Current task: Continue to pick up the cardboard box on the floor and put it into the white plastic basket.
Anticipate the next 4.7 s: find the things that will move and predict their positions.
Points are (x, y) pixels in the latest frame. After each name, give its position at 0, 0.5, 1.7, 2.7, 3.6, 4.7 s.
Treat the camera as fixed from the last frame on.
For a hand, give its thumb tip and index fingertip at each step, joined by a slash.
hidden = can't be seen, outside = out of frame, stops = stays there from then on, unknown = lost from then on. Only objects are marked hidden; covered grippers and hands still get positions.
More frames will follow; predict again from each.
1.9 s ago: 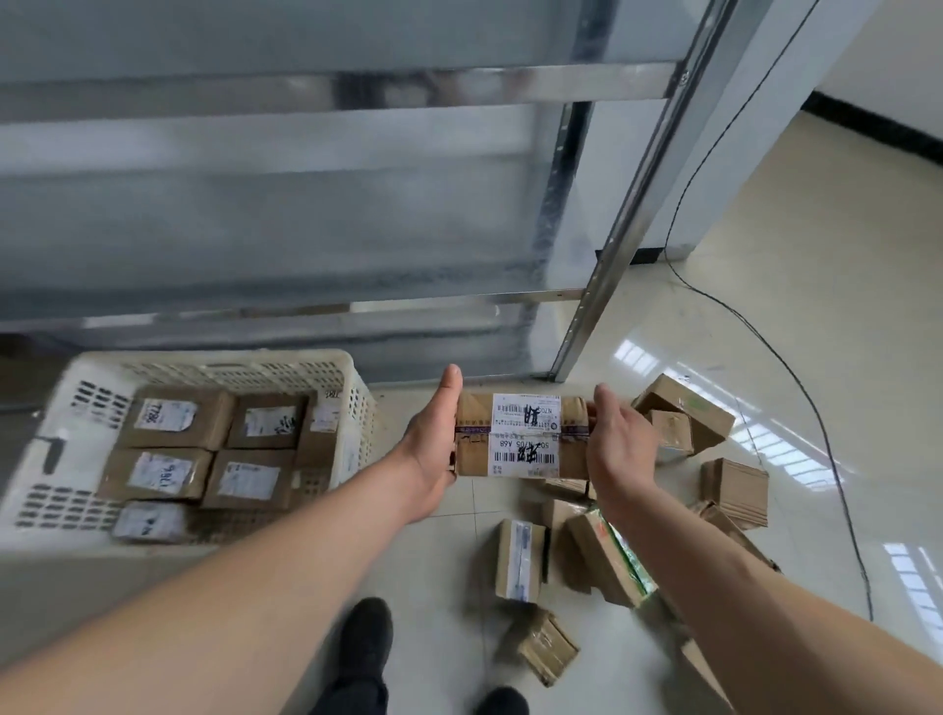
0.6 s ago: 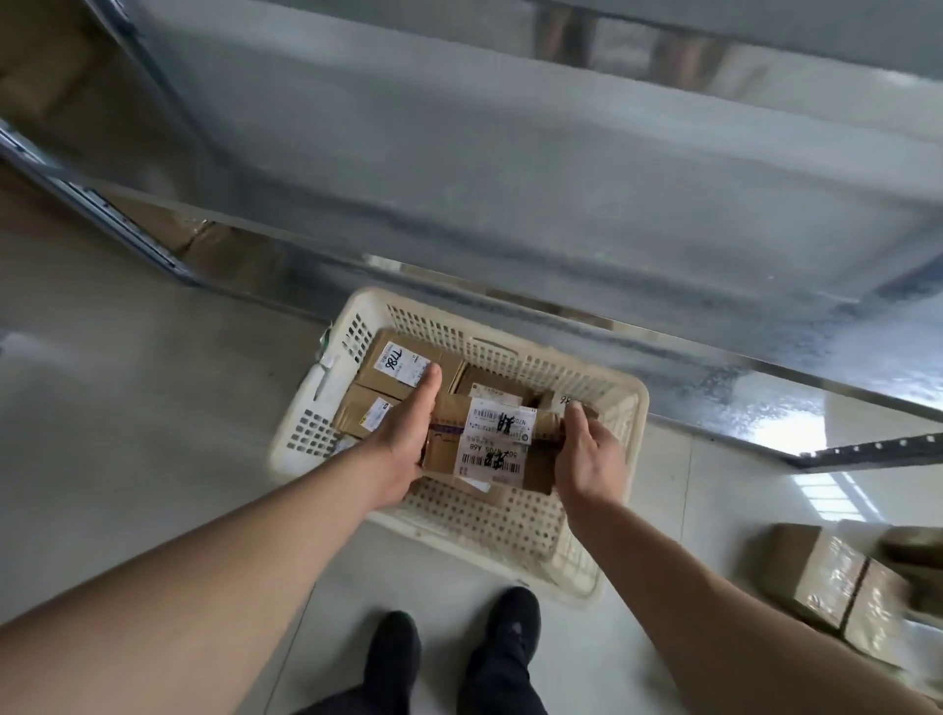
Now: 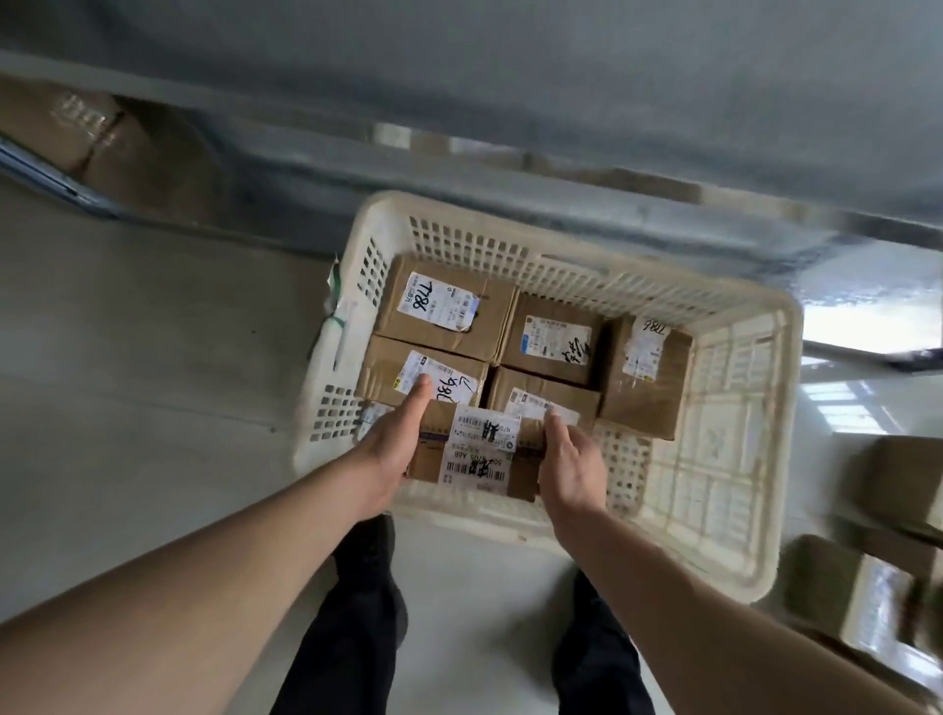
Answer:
small cardboard box with dark tape and white label: (477, 450) (413, 442) (393, 434) hidden hidden hidden
left hand: (434, 361)/(438, 391) (386, 382)/(384, 387) (385, 378)/(379, 399) outside/(900, 235) unknown
right hand: (551, 403)/(526, 445) (460, 415)/(444, 440) (424, 448)/(423, 448) outside unknown

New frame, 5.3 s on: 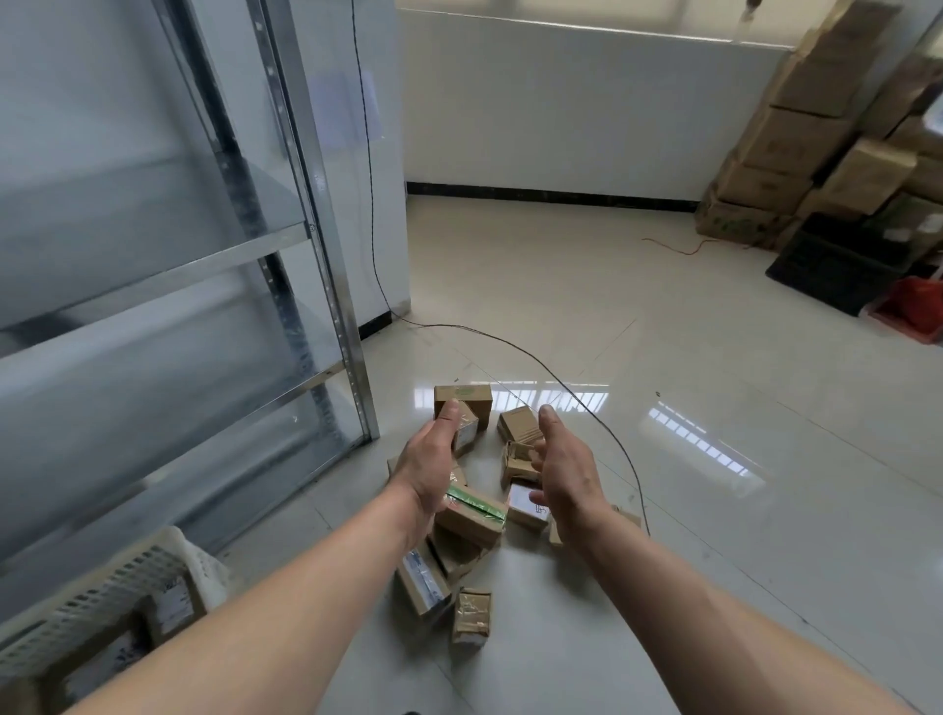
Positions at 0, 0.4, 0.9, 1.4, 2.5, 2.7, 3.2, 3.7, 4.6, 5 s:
long narrow cardboard box labeled 7786: (464, 425) (464, 425) (464, 425) (464, 425) (461, 423) (460, 426) (460, 434) (464, 467) (448, 412) (418, 407)
left hand: (456, 398)/(463, 414) (441, 338)/(453, 361) (446, 306)/(443, 331) (435, 286)/(433, 310) (462, 383)/(456, 393) (477, 398)/(461, 399) (467, 426)/(461, 409) (449, 426)/(443, 425) (398, 361)/(418, 378) (351, 362)/(378, 376)
right hand: (542, 403)/(536, 411) (515, 344)/(509, 356) (515, 309)/(509, 326) (490, 288)/(482, 311) (484, 390)/(480, 399) (483, 405)/(480, 417) (484, 423)/(477, 436) (486, 430)/(487, 447) (474, 367)/(465, 377) (448, 347)/(439, 368)

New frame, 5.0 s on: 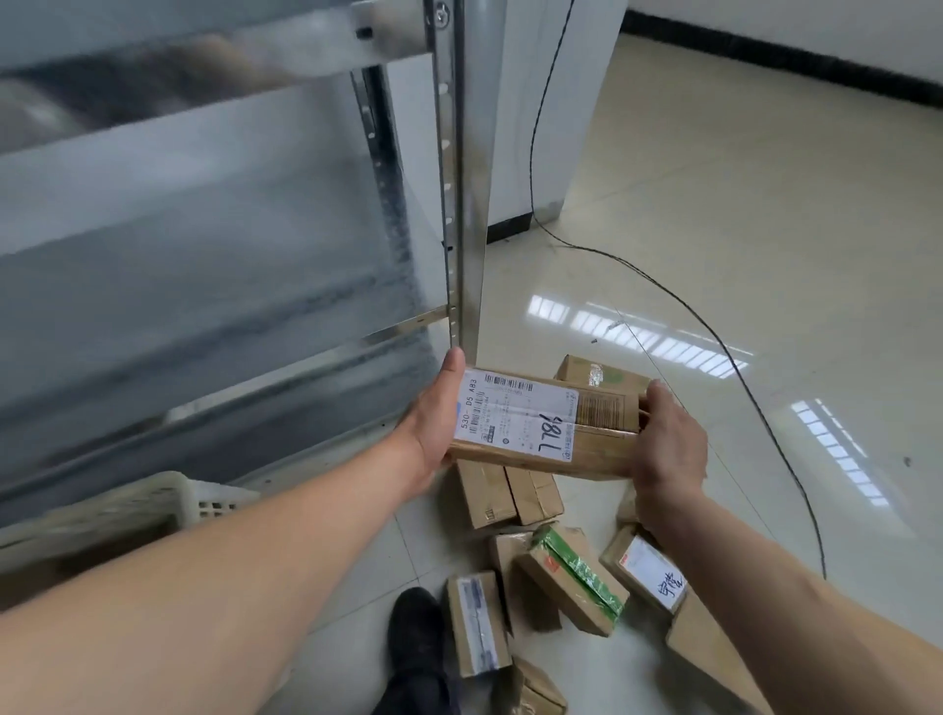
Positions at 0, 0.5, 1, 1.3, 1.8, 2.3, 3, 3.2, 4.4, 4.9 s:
long narrow cardboard box labeled 7786: (545, 423) (406, 559) (35, 682) outside outside outside outside outside outside (76, 629)
left hand: (455, 359)/(500, 401) (235, 513)/(345, 537) outside outside outside outside outside outside (61, 698)/(86, 708) outside/(32, 640)
right hand: (661, 383)/(621, 411) (535, 485)/(494, 521) (149, 584)/(120, 632) outside outside (64, 695)/(87, 705) (118, 704)/outside (121, 698)/outside (152, 691)/(189, 634) (97, 621)/(132, 564)

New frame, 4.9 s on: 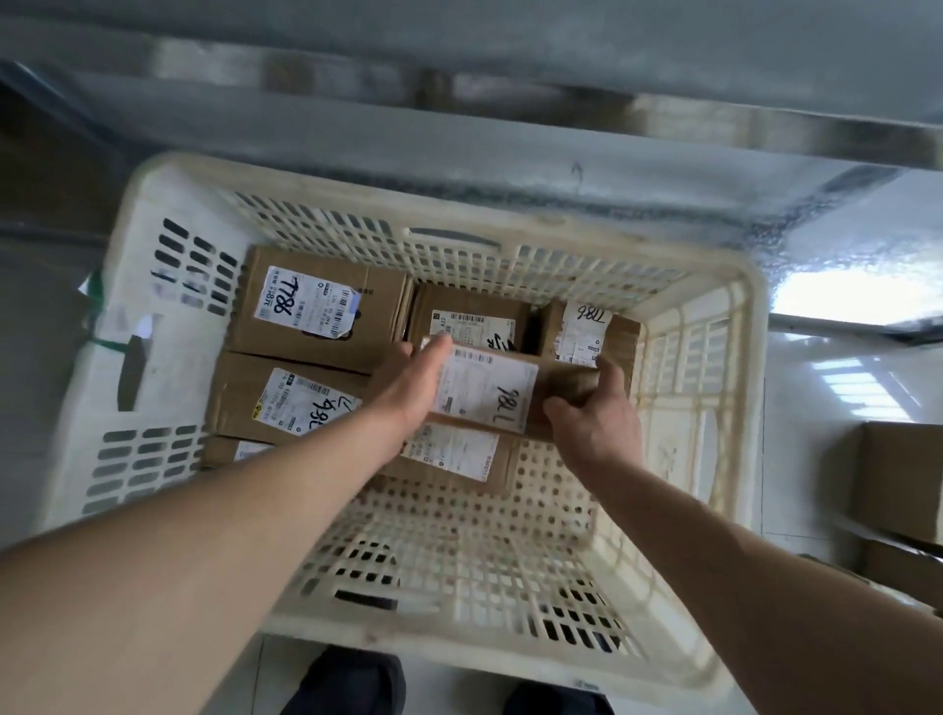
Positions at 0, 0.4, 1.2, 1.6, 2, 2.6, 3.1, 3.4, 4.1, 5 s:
long narrow cardboard box labeled 7786: (508, 394) (481, 330) (484, 316) stops
left hand: (450, 323)/(460, 377) (423, 274)/(443, 314) (439, 269)/(465, 298) (433, 264)/(443, 288) (467, 239)/(479, 269) unknown
right hand: (556, 404)/(598, 351) (530, 337)/(551, 311) (533, 358)/(539, 305) (536, 356)/(547, 296) (582, 340)/(615, 291) unknown

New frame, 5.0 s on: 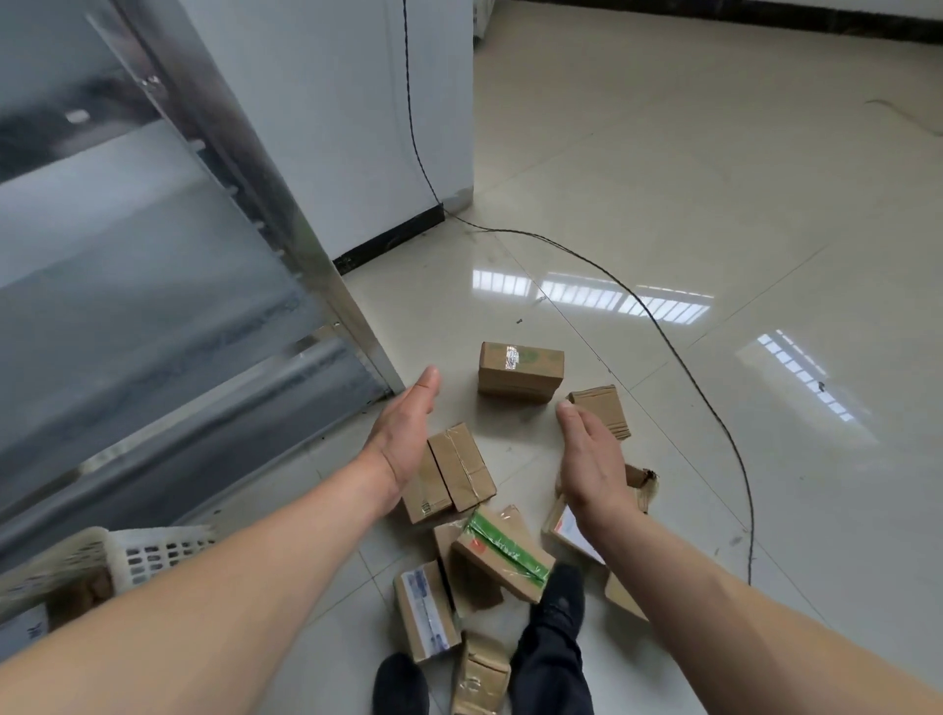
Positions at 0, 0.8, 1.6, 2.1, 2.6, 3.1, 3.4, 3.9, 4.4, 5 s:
wide cardboard box with green print: (520, 370) (522, 368) (517, 393) (494, 398) (406, 459) (274, 596) outside outside outside outside
left hand: (433, 365)/(439, 374) (487, 332)/(488, 344) (469, 347)/(479, 374) (431, 355)/(454, 370) (261, 437)/(323, 454) (25, 647)/(97, 671) outside outside outside outside
right hand: (567, 399)/(557, 401) (555, 349)/(559, 356) (562, 382)/(565, 386) (555, 360)/(550, 368) (471, 408)/(460, 444) (322, 549)/(320, 574) outside outside outside outside

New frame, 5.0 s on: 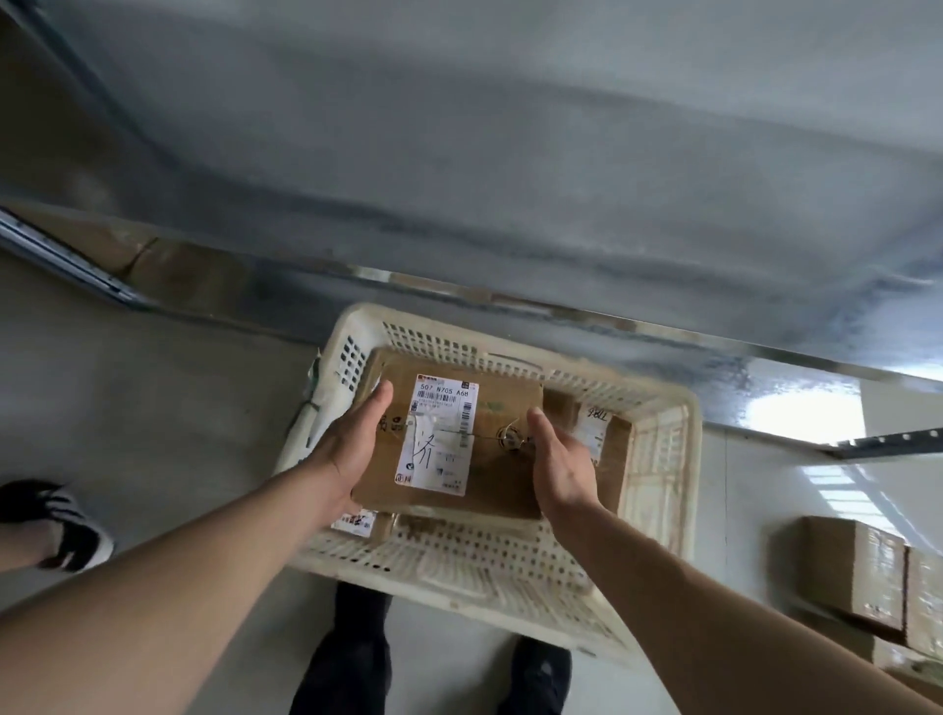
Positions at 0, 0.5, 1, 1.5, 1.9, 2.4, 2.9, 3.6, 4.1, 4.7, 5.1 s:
wide cardboard box with green print: (454, 439) (403, 379) (402, 382) (409, 384) (409, 384) (409, 384) (409, 384) (409, 384) (409, 384) hidden hidden
left hand: (393, 369)/(399, 397) (365, 331)/(368, 353) (381, 356)/(394, 369) (381, 344)/(392, 359) (411, 307)/(416, 330) outside/(837, 249) unknown
right hand: (533, 400)/(516, 429) (451, 361)/(448, 384) (434, 384)/(435, 388) (434, 376)/(466, 361) (499, 356)/(533, 349) outside unknown

